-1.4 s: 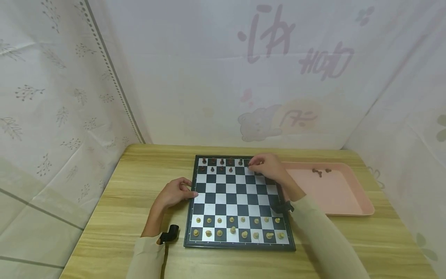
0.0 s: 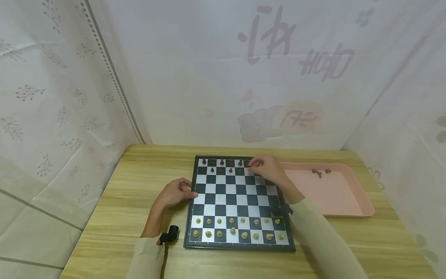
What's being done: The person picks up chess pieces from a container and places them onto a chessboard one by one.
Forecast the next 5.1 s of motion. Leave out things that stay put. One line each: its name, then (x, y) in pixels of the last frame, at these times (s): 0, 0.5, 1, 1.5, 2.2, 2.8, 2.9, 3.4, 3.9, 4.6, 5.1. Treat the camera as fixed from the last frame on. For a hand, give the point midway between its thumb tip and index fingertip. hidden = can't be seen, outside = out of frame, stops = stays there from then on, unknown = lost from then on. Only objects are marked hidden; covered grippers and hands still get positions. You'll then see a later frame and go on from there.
dark brown chess pawn: (319, 174) (319, 174) (319, 174) (319, 174) (320, 175) (319, 174) (319, 175) (319, 173) (318, 172) (301, 167) (283, 165)
right hand: (257, 167) (286, 165) (321, 167) (332, 171) (329, 175) (330, 174) (331, 174) (330, 176) (328, 174) (310, 169) (291, 166)

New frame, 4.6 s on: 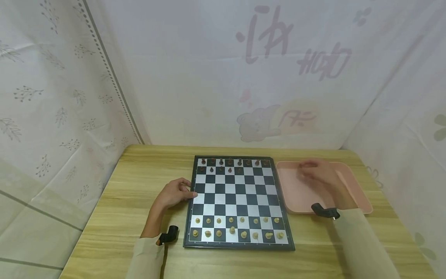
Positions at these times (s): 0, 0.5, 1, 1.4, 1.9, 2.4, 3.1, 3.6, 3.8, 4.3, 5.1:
dark brown chess pawn: (300, 167) (282, 165) (271, 164) (260, 166) (253, 167) (250, 170) stops
right hand: (309, 168) (290, 165) (279, 165) (269, 167) (260, 169) (258, 171) (266, 168) (297, 163) (313, 165) (338, 168) (336, 171)

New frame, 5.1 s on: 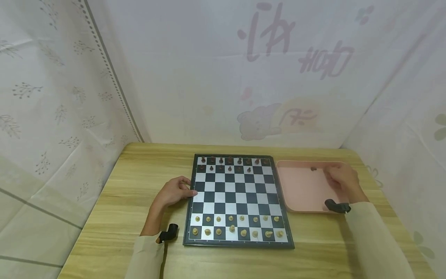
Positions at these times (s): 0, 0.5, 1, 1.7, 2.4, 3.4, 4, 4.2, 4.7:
dark brown chess pawn: (325, 169) (324, 168) (322, 169) (312, 165) (285, 161) (259, 168) stops
right hand: (335, 170) (335, 171) (333, 171) (323, 166) (292, 162) (268, 168) (272, 166) (285, 161) (318, 163)

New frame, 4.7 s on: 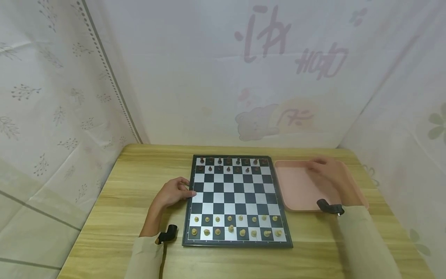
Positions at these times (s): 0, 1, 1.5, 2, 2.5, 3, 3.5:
dark brown chess pawn: (311, 168) (310, 169) (309, 168) (308, 168) (297, 167) (283, 165) (271, 164)
right hand: (316, 162) (321, 171) unknown

